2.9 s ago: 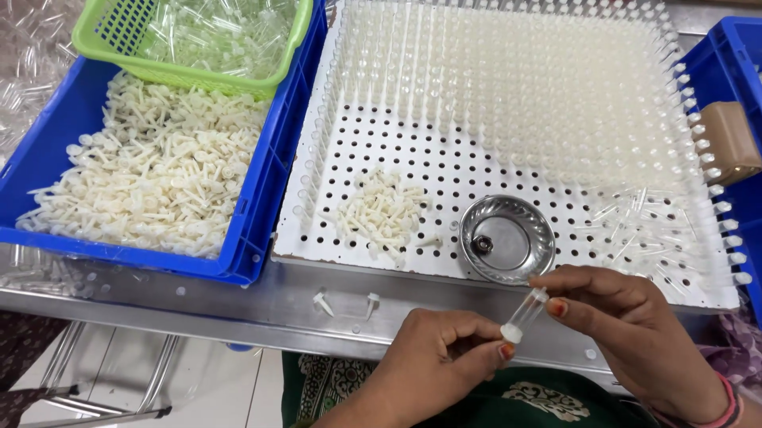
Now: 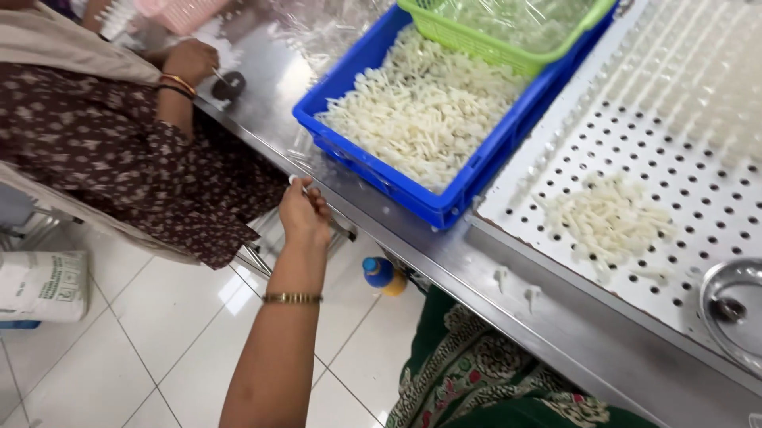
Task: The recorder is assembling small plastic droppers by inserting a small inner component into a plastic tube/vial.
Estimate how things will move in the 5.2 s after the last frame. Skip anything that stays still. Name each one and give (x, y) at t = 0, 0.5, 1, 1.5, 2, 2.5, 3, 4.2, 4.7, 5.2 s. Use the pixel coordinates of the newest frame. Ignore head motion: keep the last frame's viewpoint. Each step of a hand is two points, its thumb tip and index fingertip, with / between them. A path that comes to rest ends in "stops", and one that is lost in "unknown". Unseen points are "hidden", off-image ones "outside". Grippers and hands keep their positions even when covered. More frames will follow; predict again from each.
clear plastic tube: hidden hidden hidden hidden outside (703, 339) hidden hidden hidden hidden
white plastic dropper insert: (294, 181) (240, 119) (240, 123) (273, 157) (654, 320) (667, 354) (413, 226) (614, 306) (683, 311) (672, 304)
left hand: (295, 177)/(308, 180) (243, 118)/(256, 116) (241, 121)/(253, 119) (289, 163)/(296, 155) (649, 339)/(655, 328) (645, 354)/(657, 339) (415, 244)/(418, 241) (606, 322)/(608, 299) (686, 331)/(653, 311) (674, 327)/(644, 309)
right hand: (507, 245)/(509, 243) (262, 144)/(272, 134) (370, 154)/(380, 146) unknown

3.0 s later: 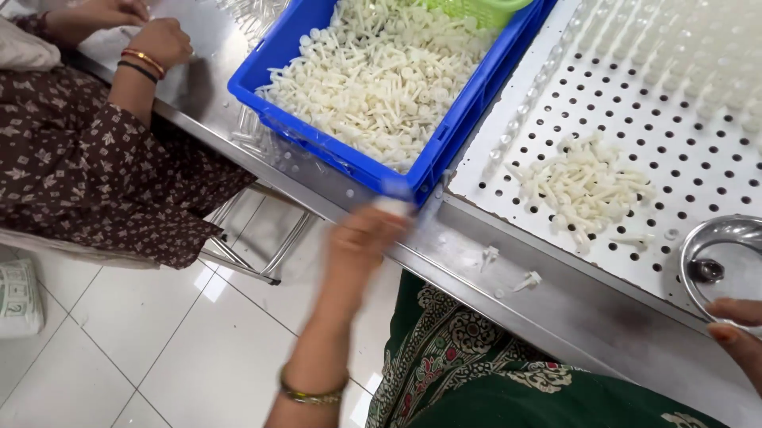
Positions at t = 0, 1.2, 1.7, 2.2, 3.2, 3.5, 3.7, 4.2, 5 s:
white plastic dropper insert: (391, 207) (607, 285) (683, 288) (671, 281) outside outside outside hidden hidden
clear plastic tube: hidden hidden outside (755, 282) outside outside outside outside hidden
left hand: (394, 227)/(397, 224) (600, 301)/(601, 277) (688, 310)/(650, 289) (675, 306)/(641, 287) (740, 306)/outside (743, 306)/outside outside (711, 248)/(706, 222) (636, 207)/(636, 208)
right hand: (709, 329)/(713, 309) outside outside outside outside outside outside outside outside

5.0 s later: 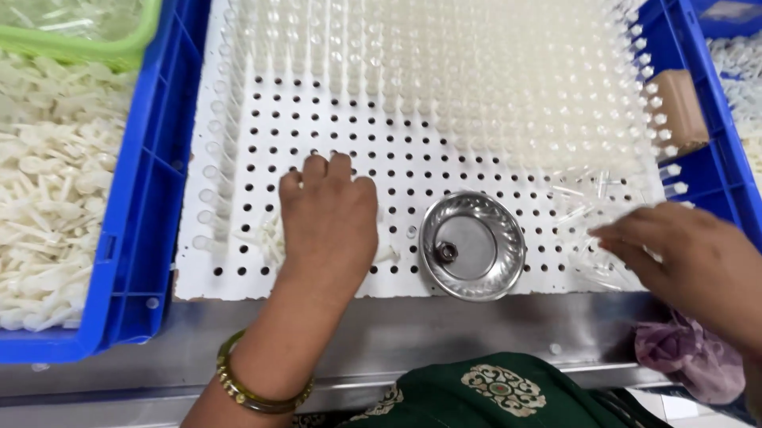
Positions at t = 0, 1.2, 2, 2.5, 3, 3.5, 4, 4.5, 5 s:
clear plastic tube: (588, 241) (466, 244) (519, 247) (473, 219) hidden hidden hidden hidden hidden
white plastic dropper insert: hidden (386, 258) (475, 282) (449, 236) hidden hidden hidden hidden hidden
clear plastic tube: hidden hidden hidden hidden hidden (592, 192) (483, 228) (455, 249) (474, 242)
white plastic dropper insert: hidden hidden hidden hidden hidden hidden (400, 238) (390, 252) (392, 252)
left hand: (355, 208)/(356, 208) (381, 266)/(369, 255) (459, 298)/(463, 280) (429, 253)/(435, 230) (374, 191)/(374, 195) (373, 197)/(379, 201) (397, 249)/(387, 245) (388, 265)/(381, 256) (389, 267)/(385, 255)
right hand: (592, 248)/(595, 235) (483, 250)/(473, 234) (548, 244)/(533, 222) (501, 208)/(486, 198) (454, 119)/(466, 102) (594, 225)/(579, 204) (525, 240)/(503, 222) (489, 253)/(463, 240) (504, 254)/(484, 236)

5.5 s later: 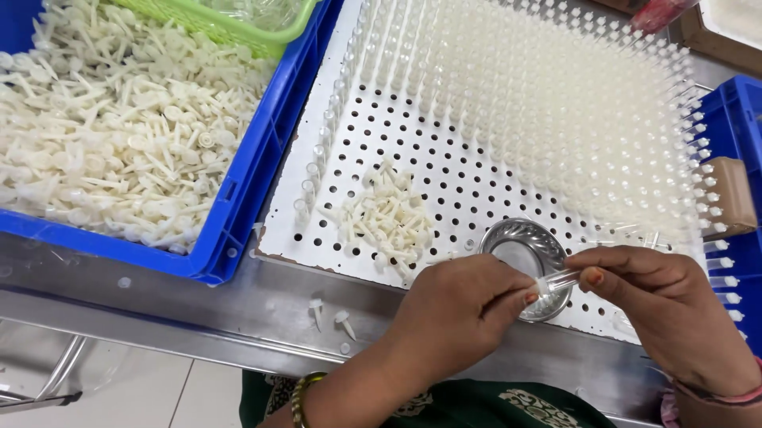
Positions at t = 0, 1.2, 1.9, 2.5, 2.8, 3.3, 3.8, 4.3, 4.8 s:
clear plastic tube: hidden hidden (632, 238) (594, 249) (540, 260) (523, 271) (549, 263) (544, 264) hidden
white plastic dropper insert: hidden hidden hidden hidden (493, 260) (469, 270) (471, 276) (522, 264) hidden
left hand: (526, 299)/(527, 290) (401, 162)/(399, 149) (395, 188)/(392, 194) (451, 217)/(441, 207) (494, 268)/(493, 253) (473, 283)/(470, 270) (469, 286)/(467, 270) (504, 288)/(519, 261) (388, 189)/(400, 153)
right hand: (593, 276)/(575, 262) (506, 140)/(518, 129) (647, 244)/(647, 234) (607, 260)/(601, 236) (547, 273)/(549, 249) (530, 284)/(530, 261) (558, 275)/(560, 258) (572, 263)/(552, 252) (463, 127)/(479, 111)

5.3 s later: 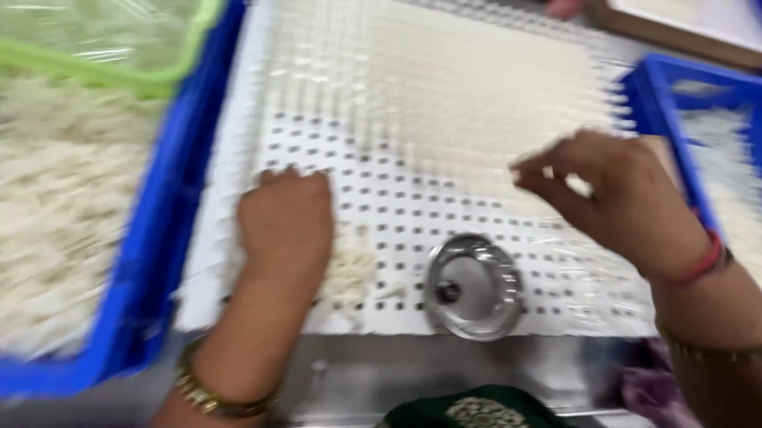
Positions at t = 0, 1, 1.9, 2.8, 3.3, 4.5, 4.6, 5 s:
clear plastic tube: hidden (524, 266) (468, 290) (452, 263) hidden hidden hidden hidden
white plastic dropper insert: hidden (313, 313) (414, 298) (428, 284) hidden hidden hidden hidden
clear plastic tube: hidden hidden hidden hidden hidden (552, 269) (534, 269) (489, 281)
white plastic dropper insert: hidden hidden hidden hidden hidden (354, 182) (387, 201) (410, 290)
left hand: (313, 196)/(316, 200) (331, 292)/(330, 272) (406, 310)/(407, 298) (414, 302)/(421, 275) (307, 206)/(316, 201) (332, 201)/(342, 196) (361, 215)/(370, 211) (406, 302)/(399, 284)
right hand: (520, 186)/(526, 175) (535, 283)/(518, 258) (486, 303)/(475, 284) (478, 247)/(460, 243) (398, 141)/(408, 124) (565, 285)/(550, 262) (550, 283)/(548, 258) (503, 293)/(498, 270)

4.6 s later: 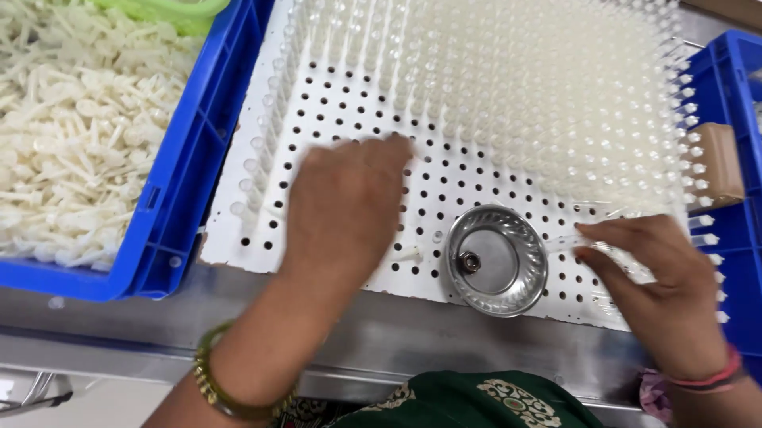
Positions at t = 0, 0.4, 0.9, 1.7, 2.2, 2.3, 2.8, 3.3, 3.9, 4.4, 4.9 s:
clear plastic tube: (564, 243) (514, 247) (495, 262) (510, 249) (464, 195) (439, 159) hidden hidden hidden hidden hidden
white plastic dropper insert: (417, 149) (429, 239) (430, 236) (478, 263) (426, 205) hidden hidden hidden hidden hidden hidden
clear plastic tube: hidden hidden hidden hidden hidden hidden hidden hidden (605, 299) (591, 247) (518, 255)
white plastic dropper insert: hidden hidden hidden hidden hidden hidden hidden hidden (408, 170) (419, 225) (430, 249)
left hand: (388, 161)/(398, 159) (424, 250)/(419, 232) (420, 254)/(425, 234) (449, 289)/(465, 261) (415, 221)/(416, 209) (393, 207)/(395, 182) (264, 121)/(260, 89) (373, 164)/(374, 168) (394, 177)/(393, 174) (412, 244)/(403, 235) (426, 261)/(420, 248)
right hand: (580, 259)/(583, 231) (528, 262)/(525, 236) (513, 274)/(512, 250) (547, 243)/(522, 234) (492, 176)/(476, 182) (455, 140)/(455, 145) (325, 48)/(338, 37) (624, 251)/(627, 248) (614, 313)/(607, 284) (596, 258)/(603, 240) (535, 268)/(531, 247)

